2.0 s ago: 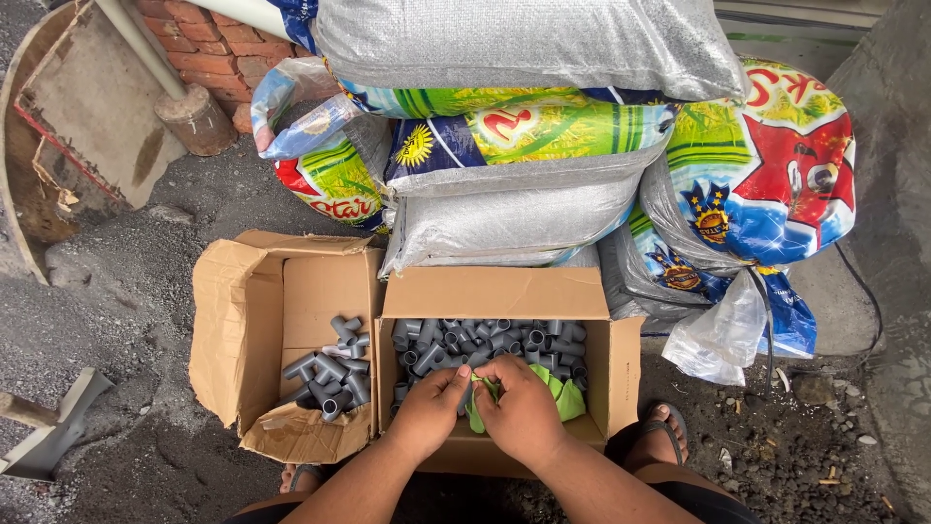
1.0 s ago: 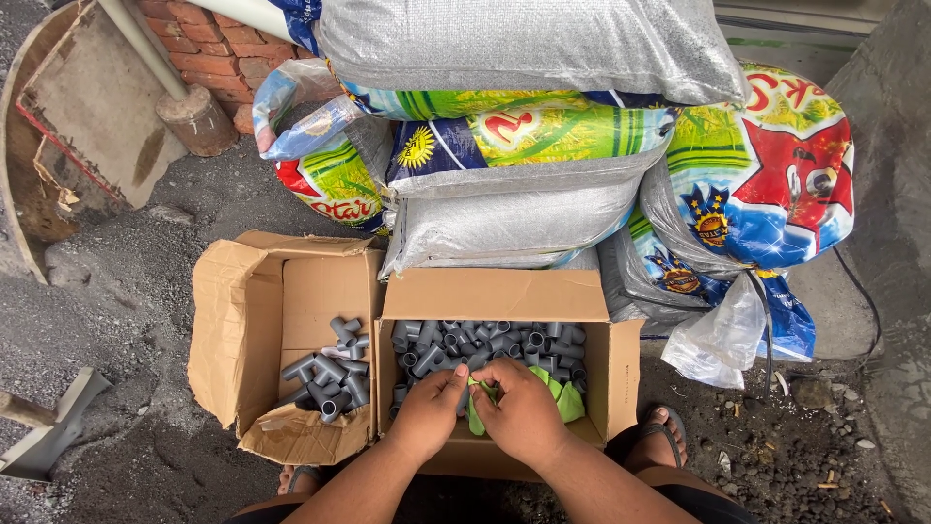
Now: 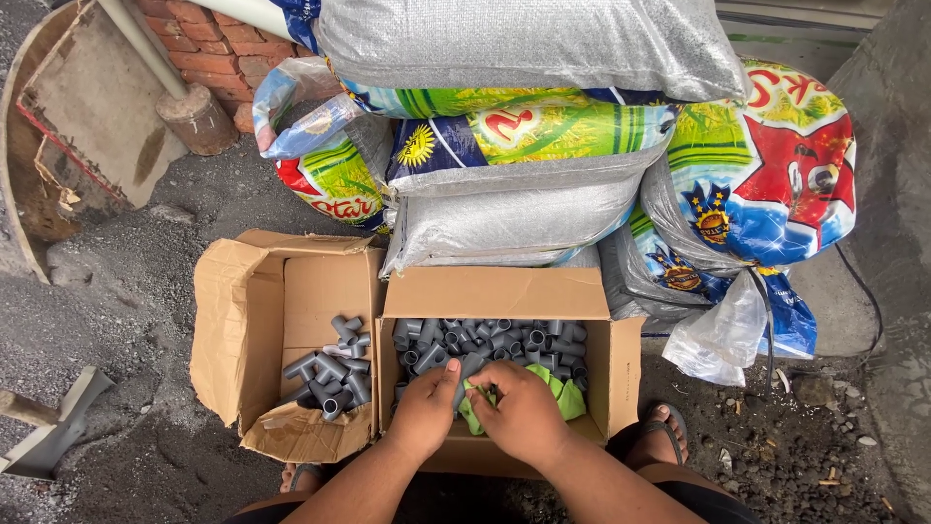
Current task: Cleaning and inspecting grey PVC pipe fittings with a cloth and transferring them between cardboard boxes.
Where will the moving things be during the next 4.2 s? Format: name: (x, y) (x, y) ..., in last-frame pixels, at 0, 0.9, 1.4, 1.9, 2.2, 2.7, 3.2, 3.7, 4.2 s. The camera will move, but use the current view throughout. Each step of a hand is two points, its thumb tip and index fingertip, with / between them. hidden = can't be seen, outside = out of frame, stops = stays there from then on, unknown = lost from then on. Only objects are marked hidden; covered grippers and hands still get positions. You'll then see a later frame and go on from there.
green cloth: (554, 393) (554, 392) (551, 393) (564, 399) (557, 396) (563, 401) (558, 410) (575, 431) (570, 423)
grey PVC tee fitting: (465, 374) (468, 375) (467, 372) (465, 370) (462, 367) (465, 378) (470, 403) (475, 435) (467, 400)
left hand: (452, 361)/(449, 401) (455, 361)/(447, 401) (450, 358)/(457, 399) (466, 373)/(476, 376) (466, 377)/(474, 379) (468, 381)/(476, 388) (476, 416)/(474, 400) (478, 442)/(473, 417) (471, 412)/(449, 373)
right hand: (472, 392)/(472, 388) (474, 395)/(472, 390) (463, 405)/(461, 398) (487, 372)/(483, 362) (478, 388)/(475, 382) (485, 394)/(484, 386) (492, 423)/(489, 412) (499, 447)/(493, 432) (489, 428)/(487, 418)

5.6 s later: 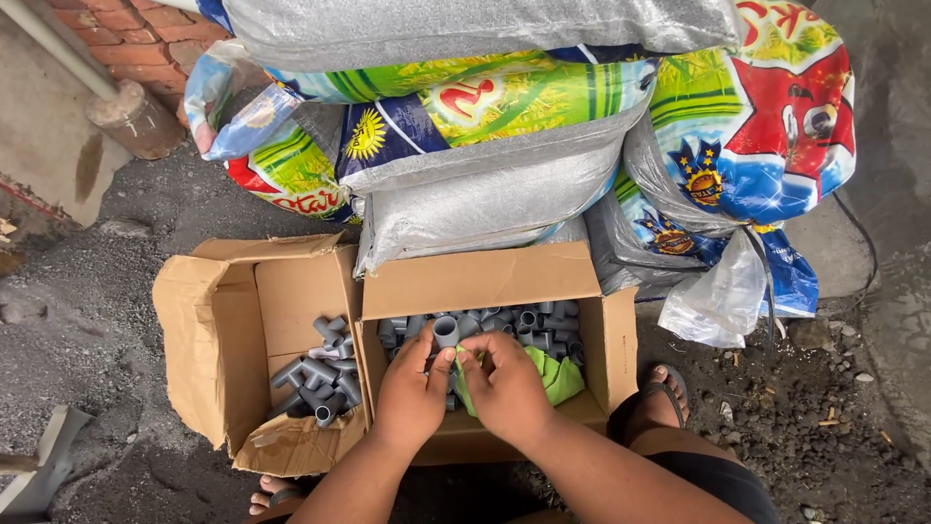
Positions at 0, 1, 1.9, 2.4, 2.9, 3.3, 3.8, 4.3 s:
grey PVC tee fitting: (447, 338) (439, 361) (448, 358) (444, 352) (459, 351) (457, 350) (450, 364) (451, 349)
left hand: (446, 353)/(433, 321) (422, 360)/(440, 343) (450, 379)/(448, 335) (452, 379)/(450, 352) (447, 385)/(444, 344) (450, 388)/(447, 348) (460, 389)/(451, 349) (454, 378)/(446, 349)
right hand: (464, 357)/(464, 348) (437, 399)/(435, 397) (464, 362)/(462, 358) (467, 354)/(464, 348) (450, 386)/(442, 377) (445, 383)/(444, 375) (460, 361)/(457, 349) (464, 358)/(461, 344)

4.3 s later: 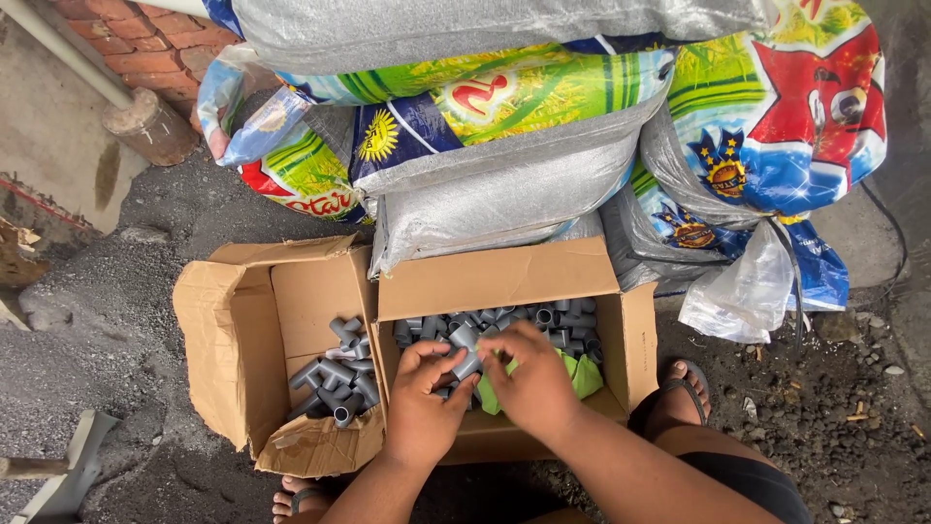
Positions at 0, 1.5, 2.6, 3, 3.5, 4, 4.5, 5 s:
grey PVC tee fitting: (468, 349) (452, 354) (468, 374) (457, 355) (467, 367) (458, 359) (449, 379) (446, 383)
left hand: (472, 378)/(463, 349) (451, 362)/(447, 352) (478, 384)/(477, 364) (471, 380)/(466, 354) (483, 389)/(472, 362) (472, 379)/(461, 353) (464, 383)/(467, 375) (463, 390)/(453, 370)
right hand: (481, 358)/(479, 344) (488, 350)/(484, 344) (482, 351)/(497, 355) (467, 374)/(476, 358) (485, 348)/(494, 376) (438, 416)/(473, 328) (447, 421)/(446, 355) (460, 395)/(450, 346)

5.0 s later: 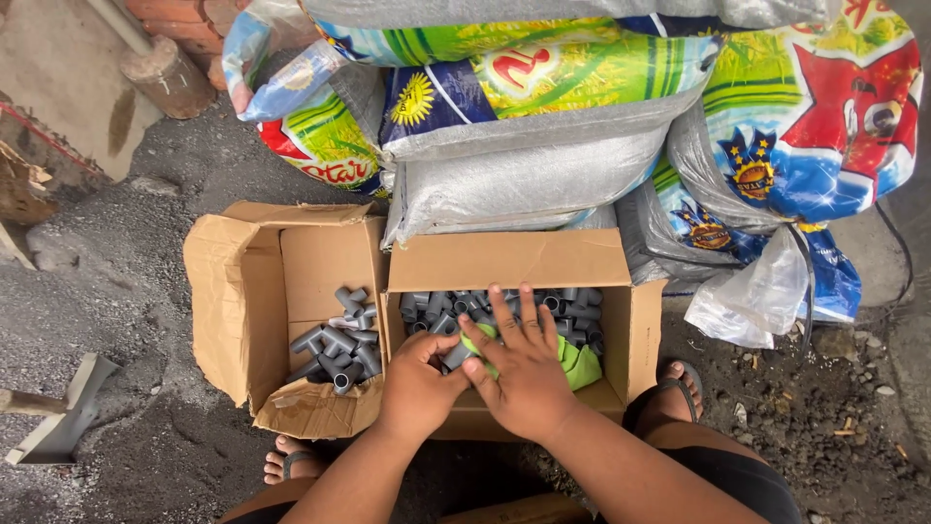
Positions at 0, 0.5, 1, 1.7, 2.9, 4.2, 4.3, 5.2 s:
green cloth: (570, 362) (562, 362) (571, 363) (553, 362) (604, 331) (592, 342) (588, 345) (600, 344)
grey PVC tee fitting: (455, 354) (459, 353) (462, 341) (448, 342) (302, 343) stops
grey PVC tee fitting: hidden hidden hidden hidden (461, 349) (479, 318) (477, 323) (487, 323)
left hand: (470, 363)/(462, 343) (476, 365)/(463, 341) (460, 366)/(452, 357) (452, 354)/(445, 367) (473, 353)/(461, 340) (484, 318)/(460, 314) (478, 327)/(454, 316) (490, 342)/(466, 304)
right hand: (469, 366)/(462, 318) (479, 353)/(475, 317) (490, 331)/(485, 323) (472, 341)/(469, 337) (714, 266)/(709, 257) (604, 285)/(592, 278) (587, 289)/(576, 270) (527, 309)/(521, 302)

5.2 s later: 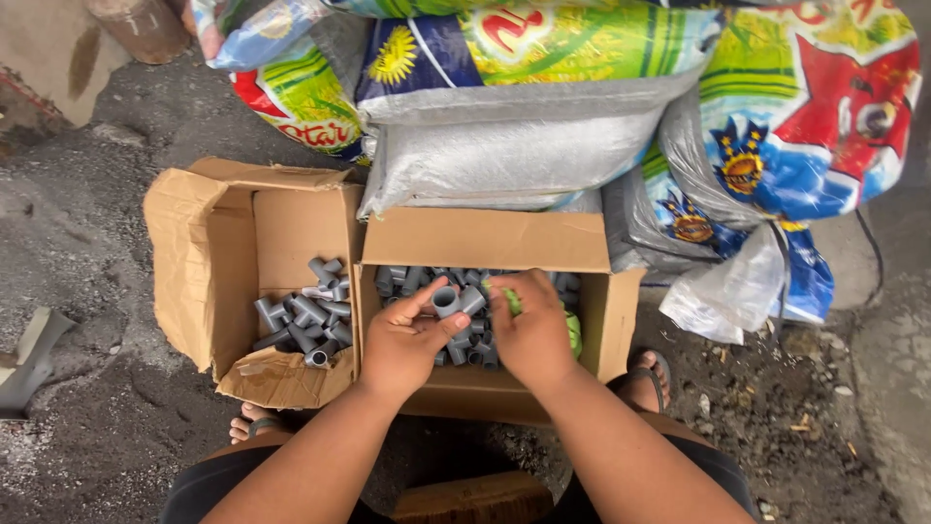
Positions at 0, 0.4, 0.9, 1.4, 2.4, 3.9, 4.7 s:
green cloth: (567, 329) (555, 320) (546, 325) (543, 324) (507, 312) (553, 329) (561, 330)
grey PVC tee fitting: (457, 303) (442, 285) (431, 293) (431, 293) (458, 301) stops
left hand: (458, 323)/(437, 283) (445, 303)/(423, 266) (427, 297)/(415, 268) (421, 295)/(415, 270) (453, 321)/(442, 300) (441, 310)/(444, 286) (446, 302)/(453, 324)
right hand: (497, 291)/(491, 283) (476, 278)/(469, 272) (464, 303)/(455, 295) (458, 307)/(444, 298) (484, 303)/(483, 289) (472, 295)/(468, 283) (470, 309)/(464, 301)

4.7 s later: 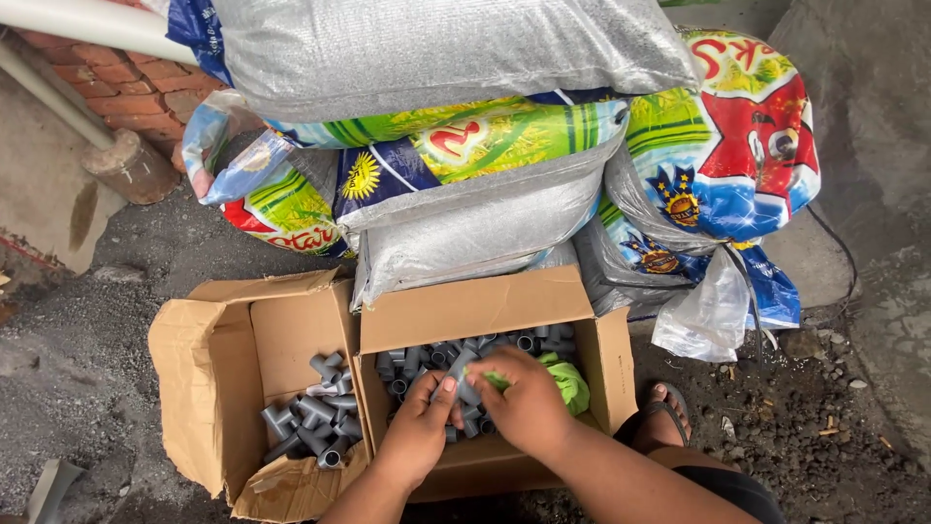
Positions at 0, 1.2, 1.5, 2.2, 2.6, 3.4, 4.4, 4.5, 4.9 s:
grey PVC tee fitting: (461, 376) (459, 391) (460, 391) (456, 392) (459, 393) (452, 387) (458, 391) (463, 396) (476, 414)
left hand: (450, 379)/(461, 399) (450, 382)/(457, 403) (448, 383)/(460, 377) (440, 380)/(454, 386) (445, 383)/(455, 380) (453, 395)/(452, 376) (460, 398)/(455, 379) (461, 401)/(453, 379) (480, 425)/(470, 397)
right hand: (475, 381)/(468, 374) (475, 380)/(473, 375) (471, 387)/(464, 382) (466, 402)/(458, 397) (471, 403)/(461, 400) (468, 393)/(460, 381) (475, 404)/(467, 391) (487, 391)/(481, 378) (502, 410)/(497, 396)

